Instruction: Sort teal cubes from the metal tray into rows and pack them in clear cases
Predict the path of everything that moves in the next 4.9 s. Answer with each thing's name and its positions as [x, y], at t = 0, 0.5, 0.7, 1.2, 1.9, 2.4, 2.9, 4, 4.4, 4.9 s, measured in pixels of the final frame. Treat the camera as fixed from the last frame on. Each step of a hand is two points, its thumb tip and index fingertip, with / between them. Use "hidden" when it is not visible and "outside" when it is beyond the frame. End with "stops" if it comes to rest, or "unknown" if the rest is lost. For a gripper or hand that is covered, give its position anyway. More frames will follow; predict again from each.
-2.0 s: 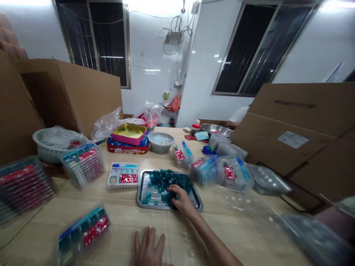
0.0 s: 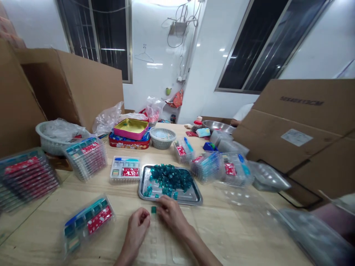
teal cube: hidden [175, 193] [157, 209] [153, 215] stops
teal cube: hidden hidden hidden hidden hidden [162, 201] [153, 224] [155, 219] [152, 227] [153, 230]
left hand: [153, 214]/[150, 218] [150, 214]/[149, 218] [151, 213]/[149, 216] [150, 213]/[149, 217] [149, 214]/[149, 219] [154, 212]/[152, 214] [157, 219]/[154, 223] [145, 222]/[146, 225] [145, 226]/[148, 229] [148, 230]/[154, 237]
right hand: [162, 206]/[158, 205] [174, 195]/[172, 194] [161, 210]/[160, 209] [157, 218]/[154, 216] [163, 203]/[161, 207] [163, 203]/[162, 199] [156, 228]/[153, 220] [159, 222]/[156, 220] [157, 230]/[151, 230] [156, 226]/[155, 236]

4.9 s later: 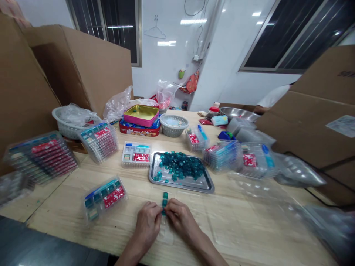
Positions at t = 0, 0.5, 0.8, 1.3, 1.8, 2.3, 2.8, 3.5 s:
teal cube: hidden hidden hidden [174, 177] [163, 198] [162, 213] [162, 215] hidden
teal cube: hidden hidden hidden hidden hidden hidden [181, 173] [168, 210]
left hand: [158, 211]/[164, 217] [160, 213]/[166, 213] [160, 213]/[165, 218] [162, 204]/[164, 206] [163, 203]/[163, 197] [161, 215]/[164, 216] [158, 219]/[163, 220] [169, 209]/[165, 204]
right hand: [167, 209]/[165, 217] [169, 212]/[163, 214] [169, 214]/[164, 218] [177, 178]/[173, 175] [164, 208]/[165, 201] [170, 207]/[167, 209] [183, 174]/[181, 175] [169, 208]/[170, 207]

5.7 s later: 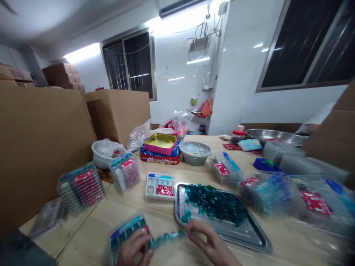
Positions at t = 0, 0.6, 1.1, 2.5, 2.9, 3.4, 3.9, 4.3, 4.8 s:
teal cube: [181, 233] [172, 181] [171, 181] [165, 182] [143, 212] hidden hidden hidden hidden
teal cube: [174, 236] [167, 181] [166, 181] [161, 180] [137, 214] hidden hidden hidden hidden
teal cube: [166, 238] [162, 180] [161, 180] [154, 180] [130, 218] hidden hidden hidden hidden
teal cube: [159, 241] [156, 180] [155, 180] [149, 180] [123, 221] hidden hidden hidden hidden
teal cube: [152, 244] [151, 179] [150, 179] [143, 180] [115, 225] hidden hidden hidden hidden
teal cube: hidden hidden hidden hidden hidden hidden hidden [239, 227] [226, 245]
clear plastic lid with pockets: [165, 235] [162, 185] [161, 185] [155, 187] [129, 228] [133, 234] [123, 219] [115, 225] [115, 225]
clear case with red packet and blue pen: [160, 186] [160, 186] [160, 186] [155, 188] [129, 230] [133, 236] [123, 220] [115, 226] [115, 226]
right hand: [189, 233]/[188, 237] [172, 175]/[175, 176] [172, 182]/[175, 184] [166, 182]/[168, 183] [146, 212]/[147, 215] [145, 218]/[145, 220] outside/[233, 258] [242, 226]/[240, 222] [230, 250]/[227, 241]

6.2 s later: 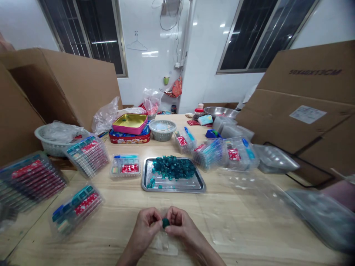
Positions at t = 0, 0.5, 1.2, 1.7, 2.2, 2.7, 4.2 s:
teal cube: [165, 222] [163, 201] [162, 202] [160, 205] stops
teal cube: hidden hidden [172, 182] [169, 181] [163, 202] [162, 203] [159, 199]
left hand: [164, 222]/[161, 225] [159, 201]/[163, 201] [161, 204]/[165, 206] [160, 194]/[161, 196] [163, 203]/[160, 199] [160, 211]/[162, 211] [160, 214]/[165, 218]
right hand: [165, 232]/[169, 223] [164, 198]/[166, 199] [172, 184]/[169, 185] [172, 184]/[169, 181] [165, 202]/[166, 203] [168, 209]/[165, 209] [169, 209]/[165, 211]

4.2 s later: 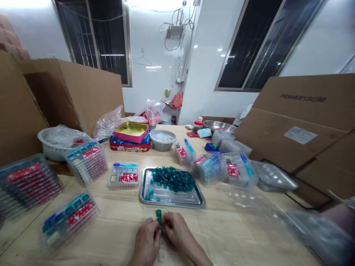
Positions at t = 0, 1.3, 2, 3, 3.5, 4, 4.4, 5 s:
teal cube: [159, 219] [159, 219] [159, 219] [159, 219] [159, 219] [159, 219] [159, 219] [140, 199]
teal cube: [159, 213] [159, 213] [159, 213] [159, 213] [159, 213] [159, 213] [159, 213] [143, 195]
teal cube: [161, 225] [156, 229] [156, 229] [156, 229] [156, 229] [156, 229] [156, 229] [134, 203]
teal cube: hidden [159, 239] [156, 239] [156, 239] [156, 239] [156, 239] [156, 239] [130, 207]
teal cube: hidden hidden [177, 188] [162, 234] [157, 252] [156, 249] [155, 251] hidden
clear plastic lid with pockets: [160, 238] [160, 238] [160, 238] [160, 238] [160, 238] [160, 238] [150, 238] [129, 263]
left hand: [157, 229]/[162, 234] [159, 239]/[156, 237] [154, 239]/[157, 242] [163, 234]/[158, 229] [153, 250]/[156, 254] [152, 244]/[155, 248] [152, 245]/[156, 257] unknown
right hand: [167, 224]/[162, 227] [162, 244]/[161, 244] [179, 189]/[176, 189] [164, 234]/[167, 232] [164, 256]/[161, 256] [163, 249]/[159, 249] [160, 249]/[156, 256] [162, 255]/[153, 247]

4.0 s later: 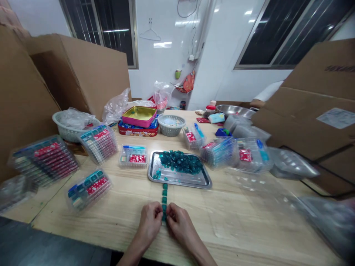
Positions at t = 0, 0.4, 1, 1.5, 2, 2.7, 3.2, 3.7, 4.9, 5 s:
teal cube: [165, 193] [165, 193] [148, 176] [136, 164] [139, 150] [128, 144] [87, 176] hidden hidden hidden
teal cube: [165, 186] [165, 186] [152, 172] [142, 163] [143, 151] [132, 144] [90, 172] hidden hidden hidden
teal cube: [164, 200] [164, 200] [144, 179] [130, 165] [135, 150] [122, 146] [82, 181] hidden hidden hidden
teal cube: [164, 208] [164, 208] [140, 182] [124, 165] [131, 150] [116, 147] [75, 186] hidden hidden hidden
teal cube: [164, 217] [164, 219] hidden hidden [126, 150] [111, 148] [69, 192] hidden hidden hidden
clear plastic lid with pockets: [161, 205] [162, 206] [145, 223] [130, 167] [133, 155] [122, 152] [85, 187] [101, 178] stops
clear case with red packet and blue pen: [134, 155] [134, 155] [134, 155] [134, 155] [134, 155] [123, 153] [86, 188] [101, 179] stops
clear plastic lid with pockets: hidden hidden hidden hidden hidden hidden hidden [235, 225] [218, 230] [216, 229]
right hand: [171, 218]/[167, 218] [168, 218]/[164, 222] [170, 222]/[161, 216] [149, 165]/[147, 162] [146, 151]/[148, 153] [134, 145]/[138, 146] [100, 169]/[102, 170] [166, 188]/[165, 186] [233, 214]/[229, 205] [235, 213]/[232, 208]

